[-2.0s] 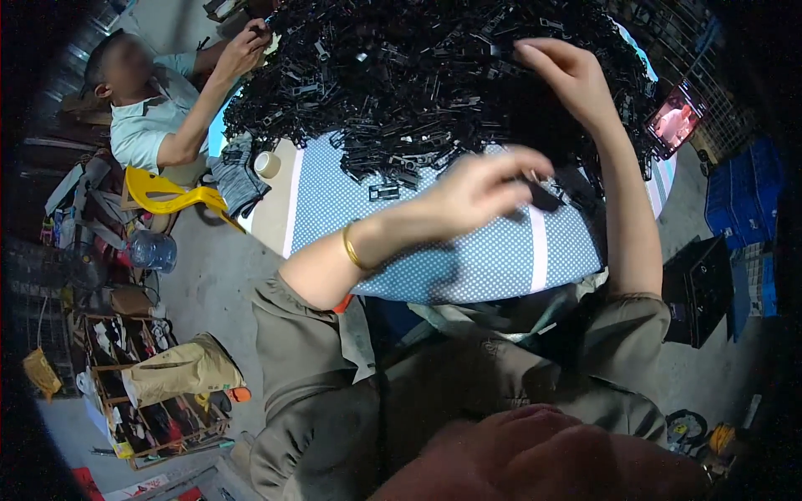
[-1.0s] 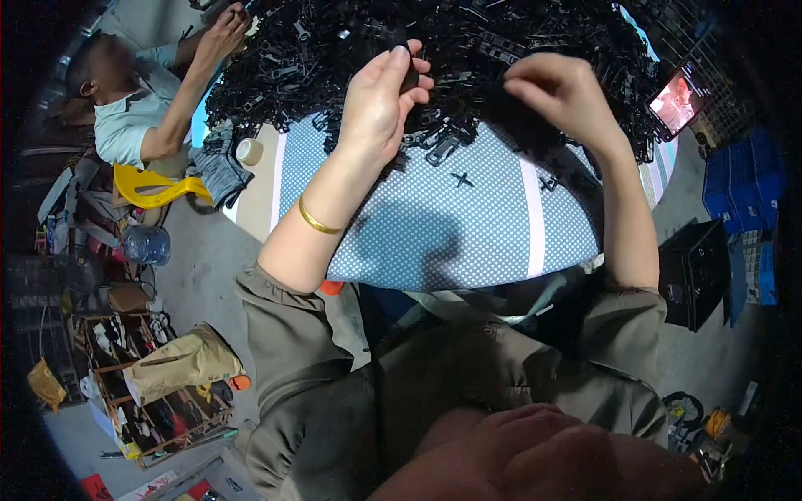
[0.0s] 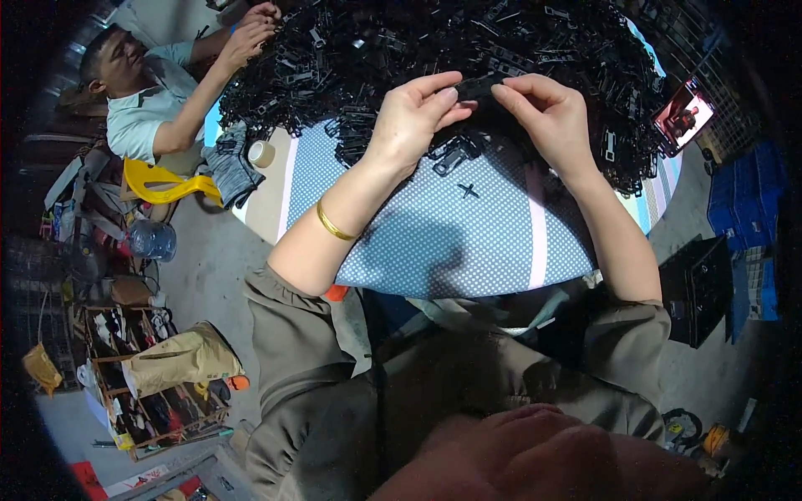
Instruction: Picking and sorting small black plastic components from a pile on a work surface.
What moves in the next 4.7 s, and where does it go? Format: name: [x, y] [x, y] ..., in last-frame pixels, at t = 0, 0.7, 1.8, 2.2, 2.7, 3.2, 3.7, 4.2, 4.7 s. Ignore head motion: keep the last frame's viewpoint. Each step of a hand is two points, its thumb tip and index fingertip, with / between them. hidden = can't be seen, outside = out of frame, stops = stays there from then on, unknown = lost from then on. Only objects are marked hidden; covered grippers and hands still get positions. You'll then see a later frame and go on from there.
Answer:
black plastic buckle piece: [474, 89] [479, 104] [476, 97] [474, 104] [480, 104] [539, 172] hidden hidden hidden
black plastic buckle piece: hidden hidden hidden hidden hidden hidden hidden [422, 60] [477, 92]
black plastic slotted clip: hidden hidden hidden hidden hidden hidden hidden [474, 90] [497, 87]
left hand: [452, 92]/[458, 79] [466, 103]/[464, 79] [459, 92]/[473, 86] [454, 95]/[467, 86] [474, 107]/[475, 79] [520, 172]/[533, 143] [530, 244]/[554, 213] [416, 68]/[421, 54] [448, 87]/[465, 85]
right hand: [498, 93]/[499, 86] [515, 60]/[529, 60] [494, 107]/[494, 89] [506, 121]/[486, 99] [494, 114]/[489, 81] [542, 75]/[525, 69] [514, 69]/[511, 50] [497, 98]/[483, 74] [496, 92]/[489, 68]

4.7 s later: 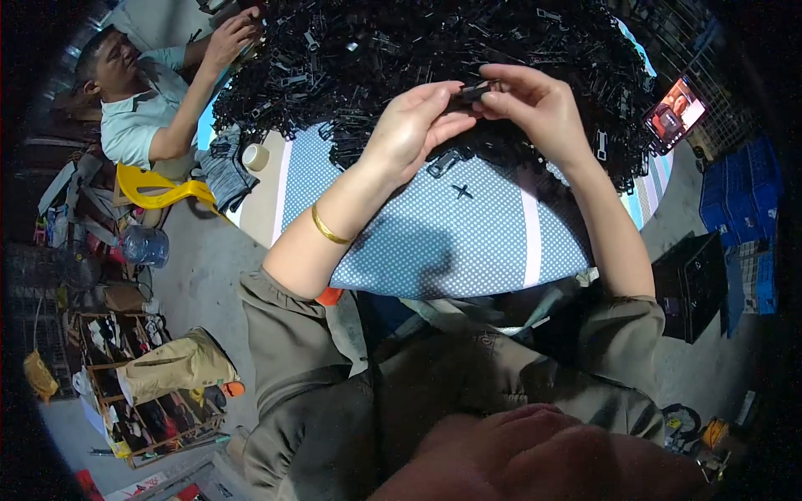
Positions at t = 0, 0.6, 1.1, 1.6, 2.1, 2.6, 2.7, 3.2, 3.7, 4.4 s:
black plastic buckle piece: [469, 94] [460, 99] [469, 105] [489, 115] [488, 139] [490, 130] [485, 120] [472, 114] [474, 109] [476, 105]
left hand: [440, 89]/[457, 87] [435, 87]/[450, 86] [455, 95]/[464, 85] [474, 114]/[476, 94] [490, 145]/[495, 125] [479, 123]/[484, 113] [473, 114]/[479, 104] [473, 116]/[480, 108] [445, 97]/[468, 93] [454, 104]/[464, 88]
right hand: [488, 94]/[481, 70] [478, 104]/[478, 80] [478, 106]/[475, 85] [528, 27]/[529, 21] outside [549, 4]/outside [538, 24]/[537, 11] [491, 108]/[481, 92] [499, 112]/[494, 76] [490, 100]/[499, 112]

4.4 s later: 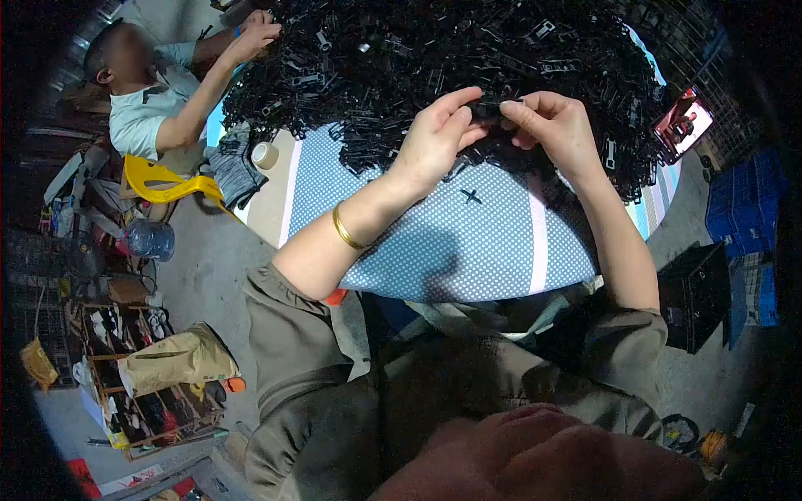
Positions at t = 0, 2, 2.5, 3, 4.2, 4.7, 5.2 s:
left hand: [465, 108]/[475, 92] [534, 413]/[563, 385] [544, 121]/[558, 108] [508, 76]/[510, 61] [450, 98]/[462, 87] [459, 108]/[467, 91] [466, 115]/[474, 96]
right hand: [502, 106]/[510, 117] [575, 462]/[528, 393] outside/[546, 448] [537, 480]/[509, 453] [489, 110]/[490, 111] [504, 110]/[509, 114] [497, 111]/[509, 126]

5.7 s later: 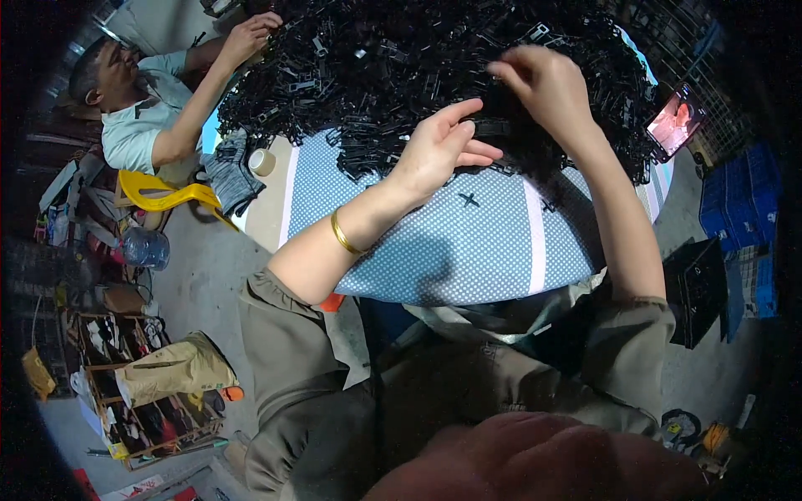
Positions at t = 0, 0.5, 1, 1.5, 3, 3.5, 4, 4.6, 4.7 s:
black plastic buckle piece: [489, 129] [473, 111] [477, 117] [473, 118] hidden hidden hidden hidden hidden
black plastic buckle piece: hidden hidden hidden hidden hidden [458, 94] [477, 125] [480, 111] [477, 114]
black plastic slotted clip: hidden hidden hidden hidden [494, 77] [498, 97] hidden hidden hidden
left hand: [469, 123]/[475, 105] [451, 106]/[460, 93] [460, 115]/[467, 98] [469, 121]/[471, 95] [502, 176]/[513, 137] [451, 101]/[453, 87] [469, 129]/[471, 115] [455, 112]/[467, 103] [454, 113]/[465, 104]
right hand: [491, 73]/[509, 67] [495, 57]/[498, 49] [498, 122]/[494, 112] [492, 123]/[491, 111] [513, 91]/[517, 74] [505, 112]/[497, 78] [496, 131]/[481, 107] [495, 123]/[487, 97] [498, 124]/[490, 99]

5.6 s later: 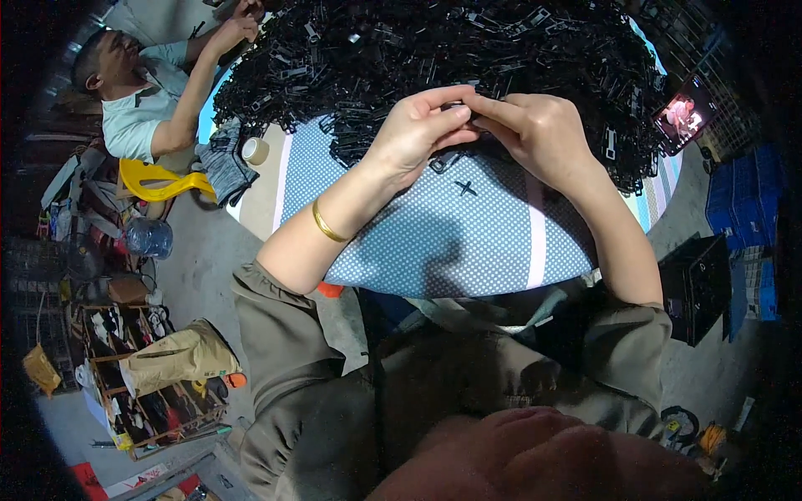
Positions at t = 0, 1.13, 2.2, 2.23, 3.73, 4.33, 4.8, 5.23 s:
black plastic buckle piece: hidden hidden hidden hidden hidden [460, 75] [461, 90] [465, 94]
left hand: [461, 106]/[471, 93] [451, 91]/[462, 84] [462, 104]/[464, 74] [463, 104]/[466, 75] [435, 5]/outside [460, 86]/[463, 62] [464, 102]/[467, 79] [467, 102]/[471, 81]
right hand: [488, 121]/[473, 98] [491, 14]/outside [485, 110]/[475, 91] [488, 110]/[476, 89] [494, 112]/[489, 98] [509, 88]/[506, 71] [498, 99]/[494, 84] [493, 105]/[488, 92]

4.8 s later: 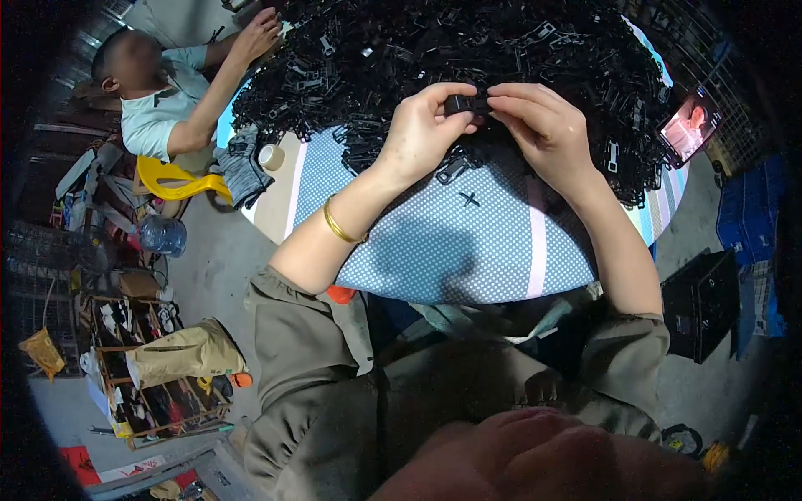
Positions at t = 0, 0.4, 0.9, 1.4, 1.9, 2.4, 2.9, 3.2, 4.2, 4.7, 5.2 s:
black plastic buckle piece: [465, 105] [469, 109] [476, 112] [489, 129] [476, 109] [475, 120] [474, 111] [571, 302] hidden hidden hidden
left hand: [468, 116]/[471, 94] [471, 117]/[476, 96] [463, 105]/[474, 94] [474, 118]/[483, 107] [455, 104]/[467, 87] [470, 119]/[473, 90] [465, 113]/[472, 79] [527, 317]/[549, 315] [401, 56]/[394, 50] [483, 118]/[478, 78] [476, 115]/[478, 90]
right hand: [500, 114]/[495, 100] [495, 120]/[489, 107] [497, 99]/[489, 84] [515, 28]/[515, 20] [495, 106]/[489, 92] [484, 117]/[488, 94] [500, 112]/[487, 100] [525, 136]/[546, 137] [477, 145]/[476, 119] [501, 113]/[497, 91] [496, 119]/[502, 94]

